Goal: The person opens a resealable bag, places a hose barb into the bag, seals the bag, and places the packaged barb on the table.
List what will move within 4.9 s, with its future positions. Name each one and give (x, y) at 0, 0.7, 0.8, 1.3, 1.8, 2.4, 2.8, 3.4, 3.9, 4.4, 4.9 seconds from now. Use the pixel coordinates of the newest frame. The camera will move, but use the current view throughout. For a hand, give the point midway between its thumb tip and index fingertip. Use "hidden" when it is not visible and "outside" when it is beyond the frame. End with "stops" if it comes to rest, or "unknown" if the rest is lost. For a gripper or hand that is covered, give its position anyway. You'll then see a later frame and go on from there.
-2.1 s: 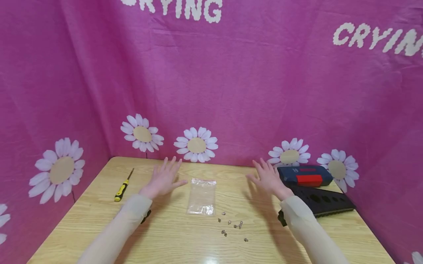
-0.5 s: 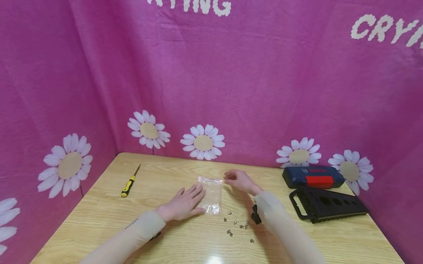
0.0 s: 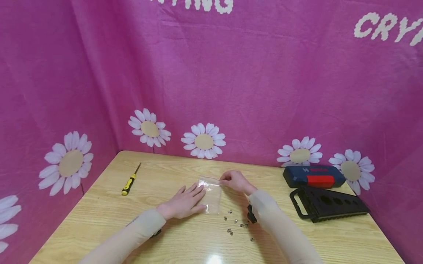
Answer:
clear resealable plastic bag: (210, 196) (208, 197) (208, 197) (208, 198) (208, 198) (209, 200) (210, 201) (208, 203) stops
right hand: (222, 180) (222, 186) (221, 186) (222, 190) (223, 193) (221, 193) (220, 192) (216, 194) stops

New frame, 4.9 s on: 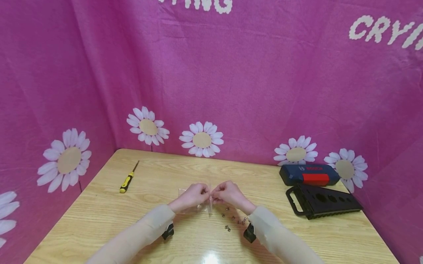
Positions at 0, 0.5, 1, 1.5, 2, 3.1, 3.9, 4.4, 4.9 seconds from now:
left hand: (212, 193) (212, 193) (205, 188) (202, 186) (210, 186) (211, 192) (207, 201) stops
right hand: (214, 192) (214, 192) (220, 190) (223, 190) (221, 190) (220, 192) (235, 197) (246, 212) (246, 214)

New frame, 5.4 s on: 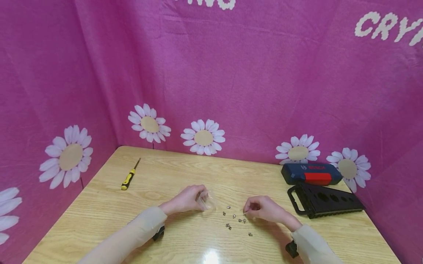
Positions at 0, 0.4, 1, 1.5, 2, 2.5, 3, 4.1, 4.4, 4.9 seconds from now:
small metal hose barb: (245, 213) (238, 202) (217, 194) (209, 195) hidden hidden hidden hidden hidden hidden
small metal hose barb: (229, 207) (229, 207) (229, 207) (229, 207) (229, 207) (229, 207) (228, 206) (210, 195) hidden hidden
right hand: (246, 210) (240, 198) (220, 192) (214, 192) (230, 195) (232, 203) (231, 204) (215, 192) (220, 192) (228, 206)

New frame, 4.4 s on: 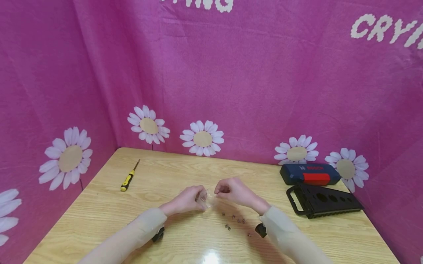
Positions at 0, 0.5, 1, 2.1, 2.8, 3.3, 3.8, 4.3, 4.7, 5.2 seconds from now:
small metal hose barb: (223, 214) (223, 214) (223, 214) (220, 196) hidden hidden hidden hidden hidden hidden
small metal hose barb: (233, 216) (233, 216) (233, 216) (233, 216) (233, 216) (233, 216) (232, 217) (230, 208) (220, 197) hidden
right hand: (219, 192) (227, 207) (225, 211) (224, 193) (223, 194) (235, 207) (235, 212) (233, 205) (224, 195) (220, 195)

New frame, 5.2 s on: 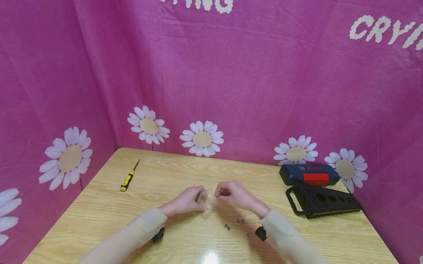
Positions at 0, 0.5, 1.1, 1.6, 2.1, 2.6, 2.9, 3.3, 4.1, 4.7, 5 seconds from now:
small metal hose barb: (238, 221) (238, 221) (238, 220) (236, 220) (229, 203) (212, 196) hidden hidden hidden hidden hidden
small metal hose barb: (243, 221) (243, 221) (243, 221) (243, 221) (243, 221) (243, 221) (243, 221) (243, 221) (241, 220) (231, 203) (222, 196)
right hand: (220, 195) (237, 206) (239, 215) (238, 215) (231, 201) (216, 194) (221, 195) (238, 206) (243, 216) (234, 201) (225, 195)

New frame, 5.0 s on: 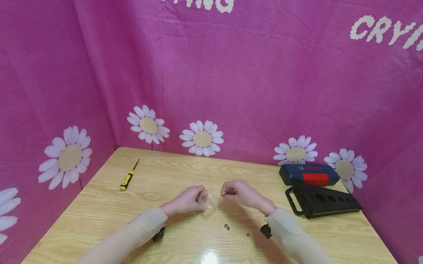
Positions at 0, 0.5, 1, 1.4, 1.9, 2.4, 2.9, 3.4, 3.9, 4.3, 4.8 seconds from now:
small metal hose barb: (248, 235) (248, 235) (248, 235) (248, 235) (247, 235) (241, 224) (230, 223) (229, 223) (228, 216) (221, 200) (214, 198)
right hand: (225, 194) (217, 196) (234, 210) (247, 226) (249, 231) (244, 220) (238, 218) (230, 218) (230, 212) (224, 197) (218, 196)

